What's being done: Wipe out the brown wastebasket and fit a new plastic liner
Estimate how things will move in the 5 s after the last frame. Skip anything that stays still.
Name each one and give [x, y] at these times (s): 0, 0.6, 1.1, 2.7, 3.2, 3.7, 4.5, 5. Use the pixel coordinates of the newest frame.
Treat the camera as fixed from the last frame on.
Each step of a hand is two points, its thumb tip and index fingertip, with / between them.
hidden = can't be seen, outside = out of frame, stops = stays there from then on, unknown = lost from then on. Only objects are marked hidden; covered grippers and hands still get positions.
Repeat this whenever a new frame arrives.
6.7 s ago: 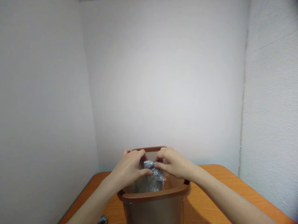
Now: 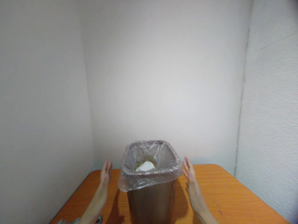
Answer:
brown wastebasket: [151, 185] [152, 178] [152, 181] [154, 190] stops
translucent plastic bag of trash: [150, 166] [151, 166] [151, 172] [149, 173] [151, 177] [152, 180] [150, 176] [150, 177]
left hand: [100, 167]/[103, 161] [125, 160]/[124, 153] [129, 166]/[124, 156] [116, 167]/[117, 176] unknown
right hand: [190, 171]/[187, 159] [179, 157]/[176, 150] [177, 161]/[177, 154] [179, 172]/[181, 179] unknown

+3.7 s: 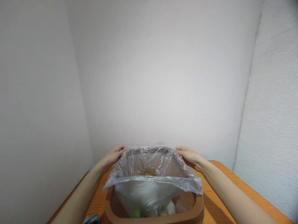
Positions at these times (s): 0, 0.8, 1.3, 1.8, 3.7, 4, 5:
translucent plastic bag of trash: [152, 182] [150, 181] [150, 183] [151, 187] [149, 181] [149, 175] [151, 187]
left hand: [132, 150]/[128, 154] [128, 142]/[128, 145] [110, 150]/[111, 150] [97, 163]/[104, 164] unknown
right hand: [171, 149]/[174, 155] [168, 143]/[169, 146] [181, 157]/[185, 157] [201, 172]/[189, 168] [189, 166]/[181, 154] [189, 143]/[177, 139] [153, 154]/[158, 154]

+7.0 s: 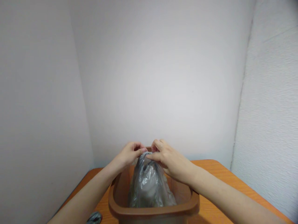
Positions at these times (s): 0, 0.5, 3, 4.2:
brown wastebasket: [154, 194] [154, 194] [151, 192] outside
translucent plastic bag of trash: [150, 185] [150, 182] [227, 177] [230, 186]
left hand: [149, 150]/[145, 154] [137, 151]/[141, 149] [126, 159]/[126, 164] outside/[129, 207]
right hand: [154, 160]/[149, 162] [176, 184]/[175, 193] [238, 167]/[235, 161] outside

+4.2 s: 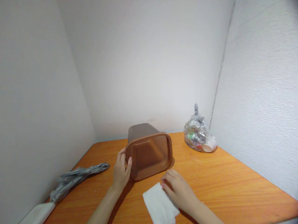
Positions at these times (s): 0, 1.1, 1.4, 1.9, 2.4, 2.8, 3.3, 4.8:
white cleaning wipe: [160, 204] [149, 167] [150, 170] [155, 169] [155, 181] [154, 179] [155, 180] [160, 176]
left hand: [130, 158]/[129, 150] [150, 170]/[150, 173] [142, 165]/[143, 171] [130, 166]/[132, 165] [153, 177]/[150, 183] [149, 171]/[147, 179] [151, 171]/[153, 180] [155, 186]/[151, 190]
right hand: [165, 184]/[163, 185] [148, 175]/[149, 172] [158, 161]/[158, 164] [172, 150]/[173, 157] [155, 176]/[153, 169] [158, 168]/[155, 162] [157, 164]/[157, 166] [165, 154]/[168, 157]

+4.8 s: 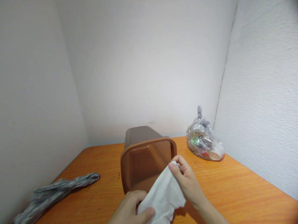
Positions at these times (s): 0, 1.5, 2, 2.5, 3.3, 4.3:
white cleaning wipe: [163, 195] outside outside outside outside outside
right hand: [170, 164]/[173, 168] outside outside [186, 212]/[186, 215] [177, 205]/[181, 207] outside

